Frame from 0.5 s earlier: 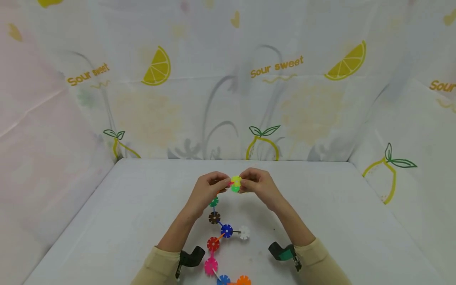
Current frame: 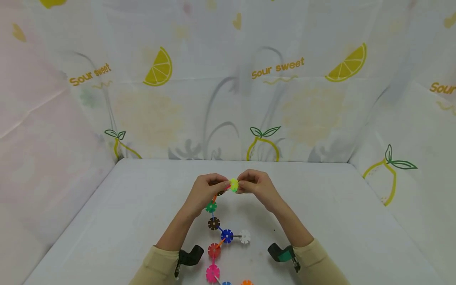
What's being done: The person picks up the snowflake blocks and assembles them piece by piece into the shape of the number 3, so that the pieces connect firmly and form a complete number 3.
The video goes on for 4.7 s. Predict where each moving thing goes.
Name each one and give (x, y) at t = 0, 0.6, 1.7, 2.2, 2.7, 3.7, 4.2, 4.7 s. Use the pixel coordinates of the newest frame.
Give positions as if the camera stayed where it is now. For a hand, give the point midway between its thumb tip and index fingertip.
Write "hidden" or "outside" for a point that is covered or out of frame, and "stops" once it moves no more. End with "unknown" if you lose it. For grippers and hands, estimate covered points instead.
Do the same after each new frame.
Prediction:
orange snowflake block: (249, 190) (249, 190) (249, 194) (250, 190) (246, 185) (239, 184) (239, 183) (240, 180)
right hand: (234, 182) (242, 184) (246, 195) (248, 192) (243, 188) (237, 188) (238, 187) (238, 184)

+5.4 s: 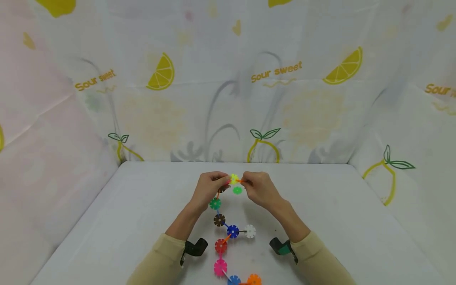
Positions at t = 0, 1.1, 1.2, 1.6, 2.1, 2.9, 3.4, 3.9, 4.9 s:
multicolored snowflake block chain: (232, 230) (230, 223) (230, 222) (228, 219) (227, 216) (230, 216) stops
yellow snowflake block: (234, 179) (228, 172) (228, 171) (227, 169) (227, 166) (229, 162) (231, 163) (232, 163) (235, 162)
orange snowflake block: (240, 181) (235, 174) (236, 173) (235, 171) (235, 168) (238, 164) (239, 165) (240, 166) (243, 165)
light green snowflake block: (237, 190) (237, 190) (237, 190) (238, 192) (241, 195) (249, 167) stops
left hand: (227, 178) (220, 172) (220, 171) (220, 168) (220, 165) (221, 162) (223, 162) (224, 163) (228, 162)
right hand: (238, 185) (236, 188) (235, 190) (235, 195) (237, 195) (245, 166) (245, 165) (244, 166) (247, 164)

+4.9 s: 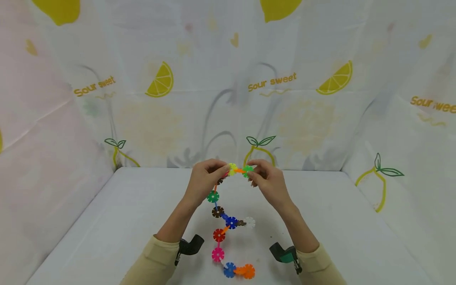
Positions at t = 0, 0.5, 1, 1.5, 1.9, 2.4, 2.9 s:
multicolored snowflake block chain: (230, 222) (229, 218) (226, 214) (227, 212) (229, 211) (239, 204) (242, 203)
yellow snowflake block: (232, 169) (227, 166) (223, 165) (218, 165) (215, 167) (215, 174) (215, 181)
orange snowflake block: (240, 171) (234, 167) (229, 167) (224, 166) (221, 172) (217, 180) (213, 188)
light green snowflake block: (248, 171) (242, 167) (237, 166) (231, 166) (227, 177) (223, 190) (213, 196)
left hand: (225, 168) (220, 165) (216, 165) (213, 162) (211, 164) (211, 174) (211, 176)
right hand: (244, 170) (239, 186) (219, 220) (224, 216) (226, 213) (238, 200) (243, 199)

